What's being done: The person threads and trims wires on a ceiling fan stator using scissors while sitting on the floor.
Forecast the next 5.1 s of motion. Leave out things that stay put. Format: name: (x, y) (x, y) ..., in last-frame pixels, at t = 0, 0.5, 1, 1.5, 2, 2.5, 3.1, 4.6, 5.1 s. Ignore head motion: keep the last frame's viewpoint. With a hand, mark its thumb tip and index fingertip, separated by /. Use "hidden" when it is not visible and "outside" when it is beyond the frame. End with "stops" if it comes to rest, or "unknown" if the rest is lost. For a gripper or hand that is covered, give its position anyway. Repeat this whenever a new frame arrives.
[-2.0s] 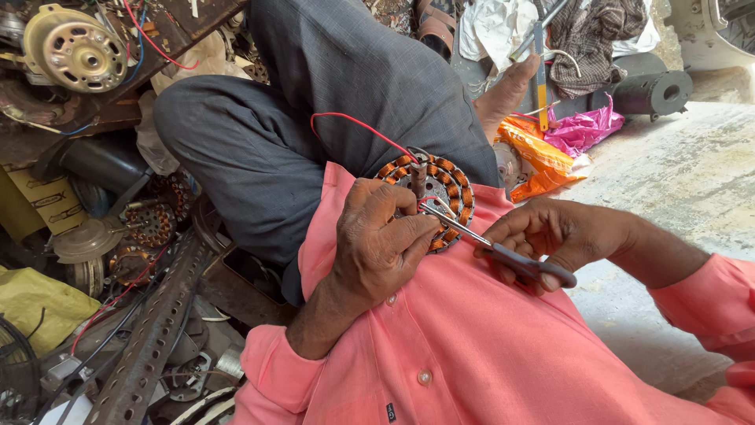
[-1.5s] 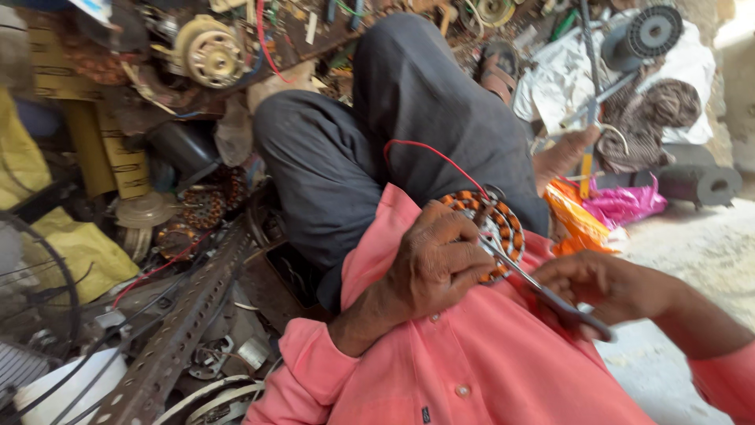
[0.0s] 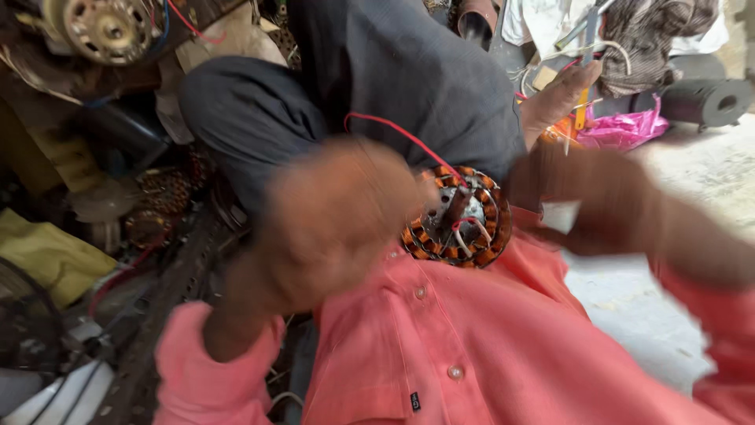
left hand: (391, 208)/(403, 192) (460, 249)/(470, 243) (466, 249)/(468, 245) (474, 249)/(465, 246) (472, 247)/(462, 246) (470, 248)/(466, 241) (448, 251)/(464, 239) (454, 244)/(469, 233) (454, 241)/(468, 231)
right hand: (509, 195)/(497, 177) (511, 238)/(488, 230) (484, 241)/(496, 233) (495, 236)/(489, 226) (492, 245)/(487, 232) (490, 248)/(485, 236) (486, 258)/(468, 236) (487, 244)/(485, 233) (482, 241)/(483, 235)

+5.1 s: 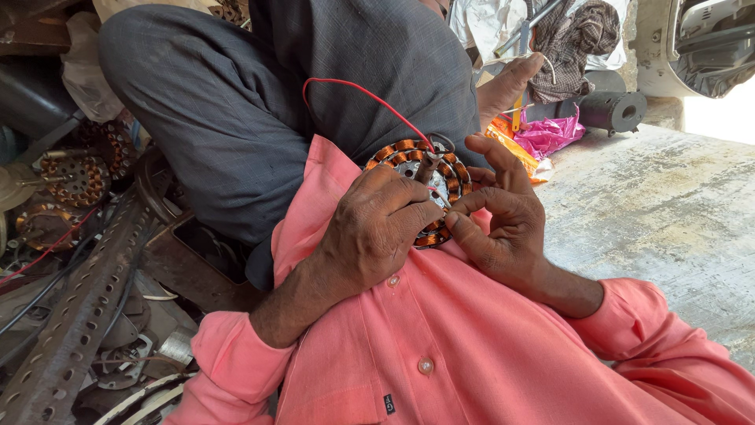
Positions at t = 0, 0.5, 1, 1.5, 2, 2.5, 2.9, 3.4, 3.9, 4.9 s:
ceiling fan stator with copper coils and red lead: (419, 191) (418, 191) (417, 192) (416, 194) (420, 194) (403, 204) (412, 207) (407, 201) (389, 213) (371, 221)
left hand: (424, 219)/(439, 208) (434, 224)/(442, 213) (411, 204)/(413, 196) (403, 203)/(402, 194) (414, 228)/(415, 212) (424, 232)/(441, 209) (388, 197)/(389, 169) outside outside (389, 191)/(389, 176)
right hand: (449, 221)/(450, 215) (450, 225)/(448, 213) (423, 212)/(419, 200) (427, 221)/(420, 206) (448, 215)/(442, 201) (440, 239)/(440, 219) (469, 192)/(460, 168) (412, 168)/(406, 176) (390, 166)/(385, 175) (399, 191)/(404, 163)

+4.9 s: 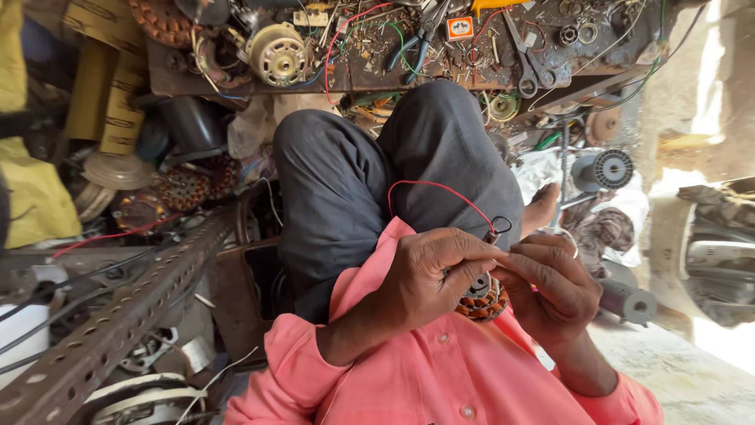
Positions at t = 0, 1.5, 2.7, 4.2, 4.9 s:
ceiling fan stator with copper coils and red lead: (470, 281) (507, 283) (493, 281) stops
small white insulation sleeve: hidden (584, 277) (520, 273) (514, 288) (512, 287)
left hand: (489, 265)/(495, 254) (498, 279)/(503, 272) (515, 290)/(523, 279) (499, 284)/(508, 267) (493, 282)/(482, 271)
right hand: (491, 268)/(506, 249) (582, 284)/(589, 273) (525, 286)/(534, 276) (524, 292)/(534, 284) (525, 296)/(533, 284)

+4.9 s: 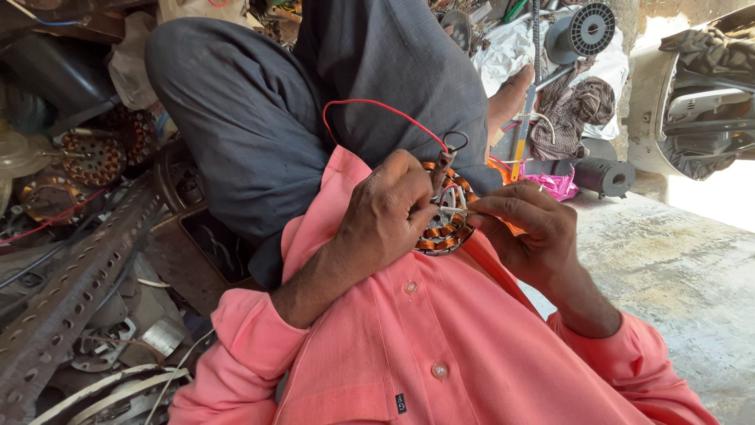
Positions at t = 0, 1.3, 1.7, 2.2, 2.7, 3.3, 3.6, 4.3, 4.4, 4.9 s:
left hand: (433, 208)/(416, 199) (450, 205)/(448, 198) (449, 207)/(447, 199) (462, 226)/(464, 214) (469, 227)/(470, 214) (462, 217)/(467, 204) (464, 227)/(466, 220) (466, 240)/(468, 226) (466, 242)/(468, 227) (469, 238)/(473, 218)
right hand: (468, 217)/(475, 203) (475, 233)/(481, 209) (464, 247)/(458, 231) (479, 244)/(484, 233) (497, 236)/(500, 218) (476, 240)/(475, 226) (479, 236)/(484, 224) (479, 229)/(480, 244) (480, 223)/(482, 241) (481, 239)/(481, 221)

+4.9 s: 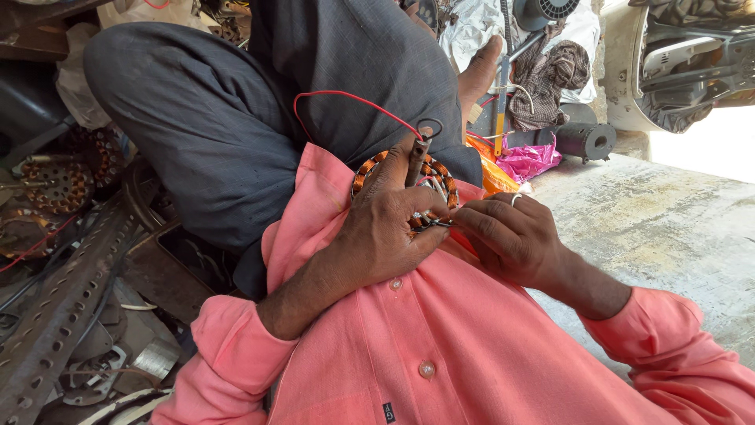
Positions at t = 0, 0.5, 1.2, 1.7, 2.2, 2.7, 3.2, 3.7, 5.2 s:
left hand: (445, 231)/(447, 210) (438, 225)/(439, 212) (447, 228)/(440, 219) (448, 231)/(443, 220) (448, 226)/(451, 215) (447, 227)/(448, 215) (446, 229)/(447, 219) (447, 229)/(445, 218) (428, 228)/(439, 211)
right hand: (458, 229)/(455, 212) (456, 229)/(458, 219) (473, 214)/(470, 203) (469, 219)/(467, 220) (469, 213)/(468, 216) (467, 215)/(465, 215) (468, 215)/(470, 219) (466, 224)/(467, 228) (453, 225)/(455, 215)

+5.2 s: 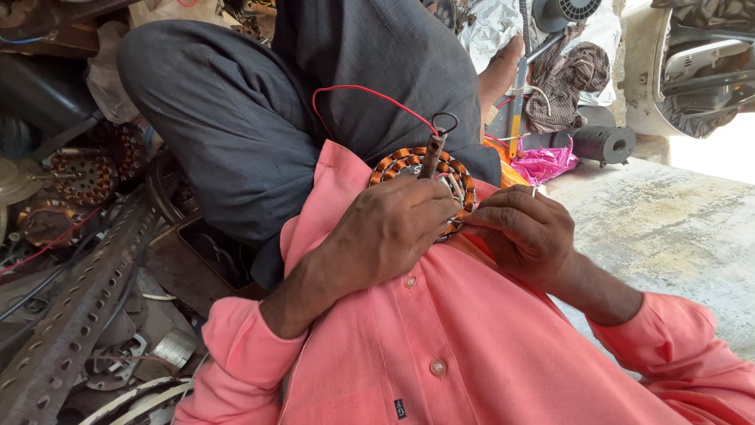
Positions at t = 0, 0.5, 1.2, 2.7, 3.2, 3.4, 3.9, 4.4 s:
left hand: (441, 225)/(453, 209) (452, 225)/(436, 223) (456, 224)/(447, 220) (429, 213)/(441, 203) (437, 220)/(451, 211) (436, 216)/(445, 205) (435, 216)/(449, 208) (443, 220)/(457, 207)
right hand: (465, 224)/(468, 213) (455, 213)/(474, 223) (468, 220)/(469, 210) (467, 230)/(453, 218) (452, 228)/(450, 217) (459, 227)/(453, 216) (458, 225)/(454, 217) (460, 225)/(457, 211)

